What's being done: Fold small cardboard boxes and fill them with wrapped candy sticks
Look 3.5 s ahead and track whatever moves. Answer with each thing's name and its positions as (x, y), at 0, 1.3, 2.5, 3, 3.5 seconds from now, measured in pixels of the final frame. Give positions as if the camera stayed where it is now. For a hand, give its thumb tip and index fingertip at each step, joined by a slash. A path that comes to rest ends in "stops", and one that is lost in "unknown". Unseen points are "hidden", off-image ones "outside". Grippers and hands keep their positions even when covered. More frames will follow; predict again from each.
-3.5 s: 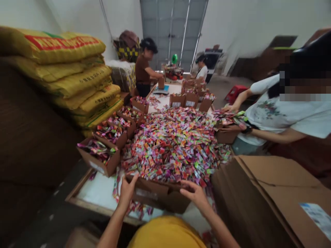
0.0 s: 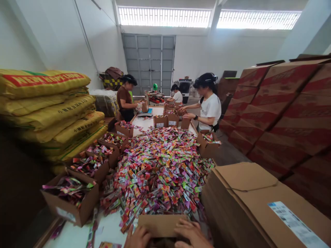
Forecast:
small brown cardboard box with white label: (163, 231) (166, 246) outside outside outside
right hand: (175, 246)/(172, 230) (174, 244)/outside (174, 238)/(171, 233) unknown

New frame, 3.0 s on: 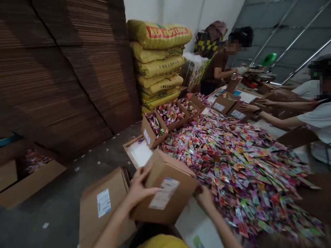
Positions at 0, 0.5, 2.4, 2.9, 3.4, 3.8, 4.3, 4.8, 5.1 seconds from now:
small brown cardboard box with white label: (164, 192) (146, 183) (161, 171) (164, 172) (189, 181) (199, 177) (185, 178) (172, 172) (175, 170)
handful of wrapped candy sticks: hidden hidden (207, 189) (202, 177) (196, 163) hidden hidden hidden hidden
left hand: (160, 190)/(154, 166) (133, 178)/(132, 181) (157, 164)/(155, 168) (159, 163)/(157, 168) (178, 180)/(178, 181) (183, 160)/(180, 152) (165, 156)/(167, 155) (158, 156)/(157, 154) (162, 156)/(161, 154)

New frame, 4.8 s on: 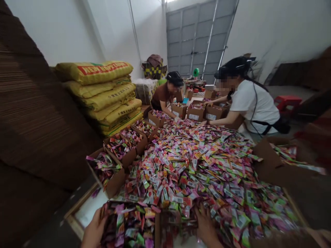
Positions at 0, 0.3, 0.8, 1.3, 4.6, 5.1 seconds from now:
small brown cardboard box with white label: (132, 226) (137, 219) (143, 221) (141, 220) (90, 194) (90, 194)
left hand: (105, 214)/(106, 211) (110, 213)/(110, 208) (104, 207)/(111, 200) (109, 223)/(110, 202) unknown
right hand: (202, 232)/(195, 210) (200, 238)/(199, 222) (120, 224)/(120, 224) (151, 200)/(144, 193) unknown

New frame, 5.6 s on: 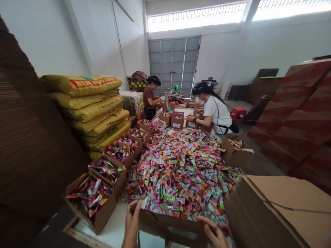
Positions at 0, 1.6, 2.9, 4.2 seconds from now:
small brown cardboard box with white label: (173, 231) (169, 210) (168, 215) (171, 213)
left hand: (139, 199)/(137, 199) (155, 206)/(153, 200) unknown
right hand: (203, 221)/(197, 220) (195, 209)/(187, 199) (192, 225)/(190, 199) (180, 226)/(175, 222)

